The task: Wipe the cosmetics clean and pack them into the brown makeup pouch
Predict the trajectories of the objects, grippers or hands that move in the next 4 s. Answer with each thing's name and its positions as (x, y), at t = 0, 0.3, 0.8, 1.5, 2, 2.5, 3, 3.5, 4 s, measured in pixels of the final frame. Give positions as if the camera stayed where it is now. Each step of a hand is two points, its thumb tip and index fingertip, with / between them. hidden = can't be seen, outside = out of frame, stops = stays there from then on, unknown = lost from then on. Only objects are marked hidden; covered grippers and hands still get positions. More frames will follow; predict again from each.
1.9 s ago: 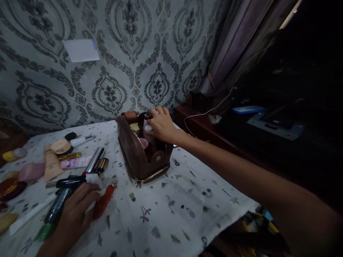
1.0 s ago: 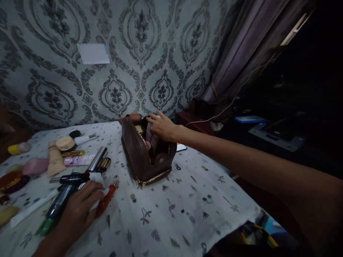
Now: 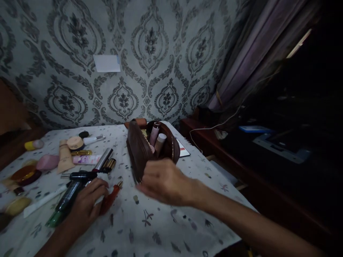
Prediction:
white wipe: (102, 180) (102, 183) (97, 190) (89, 189) hidden hidden hidden hidden hidden
black cosmetic bottle: (83, 176) (83, 176) (83, 176) (83, 176) (83, 176) (83, 176) (86, 184) (82, 186) (96, 182)
left hand: (99, 196)/(107, 198) (102, 194)/(104, 203) (99, 192)/(105, 195) (93, 184)/(99, 182) (71, 171)/(68, 189) (66, 176)/(75, 167) (74, 181)/(85, 170) (78, 176)/(85, 171) (84, 184)/(92, 172)
right hand: (137, 182)/(150, 186) (127, 191)/(140, 197) (125, 195)/(131, 201) (84, 207)/(82, 207) (85, 208)/(81, 210) (93, 210)/(86, 209) (102, 195)/(95, 192) (100, 191)/(97, 187) (95, 194)/(100, 187)

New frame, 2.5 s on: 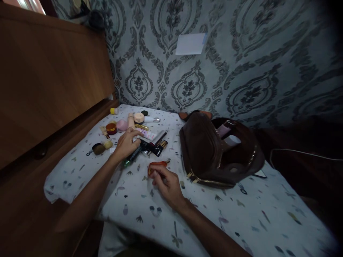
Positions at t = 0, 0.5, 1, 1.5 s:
black cosmetic bottle: (152, 148) (149, 151) (153, 151) (170, 153)
left hand: (138, 139)/(143, 135) (140, 146)/(147, 140) (148, 143)/(152, 141) (160, 150)/(167, 144)
right hand: (154, 172)/(149, 169) (162, 166)/(157, 161) (162, 162)/(158, 157) (161, 162)/(163, 158)

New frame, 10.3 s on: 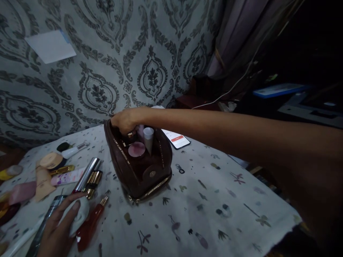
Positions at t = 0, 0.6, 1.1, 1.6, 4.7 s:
black cosmetic bottle: hidden hidden hidden (137, 129) (146, 138)
right hand: (131, 134)/(129, 138) (125, 133)/(124, 138) (131, 133)/(130, 134) (138, 124)/(129, 117) (144, 139)/(140, 134)

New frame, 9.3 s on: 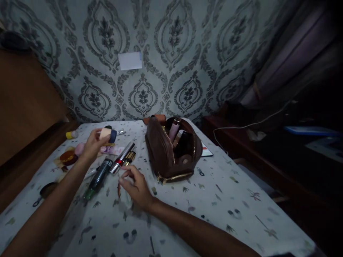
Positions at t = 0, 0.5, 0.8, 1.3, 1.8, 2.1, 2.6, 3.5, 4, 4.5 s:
white wipe: (126, 193) (132, 181) (134, 186) (121, 184) hidden hidden hidden (125, 180) (126, 182) (127, 184)
beige jar with navy blue cap: (108, 135) (137, 156) (141, 158) (129, 172) (130, 170) (130, 169) (129, 172) (180, 120) (169, 129) hidden
left hand: (110, 136)/(106, 131) (124, 162)/(127, 154) (133, 177)/(134, 168) (123, 165)/(128, 161) (126, 158)/(128, 161) (118, 159)/(125, 159) (124, 174)/(133, 162) (125, 164)/(127, 165) (127, 167)/(128, 172) (127, 169)/(129, 175)
right hand: (119, 179)/(121, 171) (131, 163)/(140, 152) (135, 165)/(145, 152) (123, 183)/(129, 166) (124, 178)/(134, 161) (123, 177)/(132, 161) (126, 180)/(127, 163) (174, 126)/(182, 112) (170, 136)/(167, 125) (170, 137)/(165, 132)

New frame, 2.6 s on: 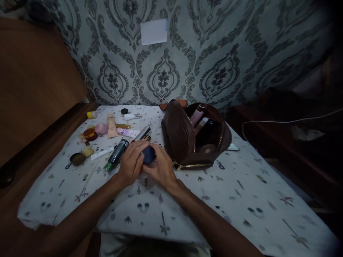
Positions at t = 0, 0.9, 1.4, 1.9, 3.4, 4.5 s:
beige jar with navy blue cap: (146, 154) (224, 99) (196, 114) hidden (193, 124) (193, 124)
left hand: (143, 155)/(151, 145) (143, 145)/(144, 147) (145, 148)/(144, 154) (144, 151)/(145, 157) (144, 148)/(148, 155) (132, 151)/(130, 148)
right hand: (142, 160)/(144, 145) (207, 107)/(221, 91) (193, 122)/(191, 110) (192, 124)/(186, 119) (158, 168)/(153, 163) (147, 158)/(140, 151)

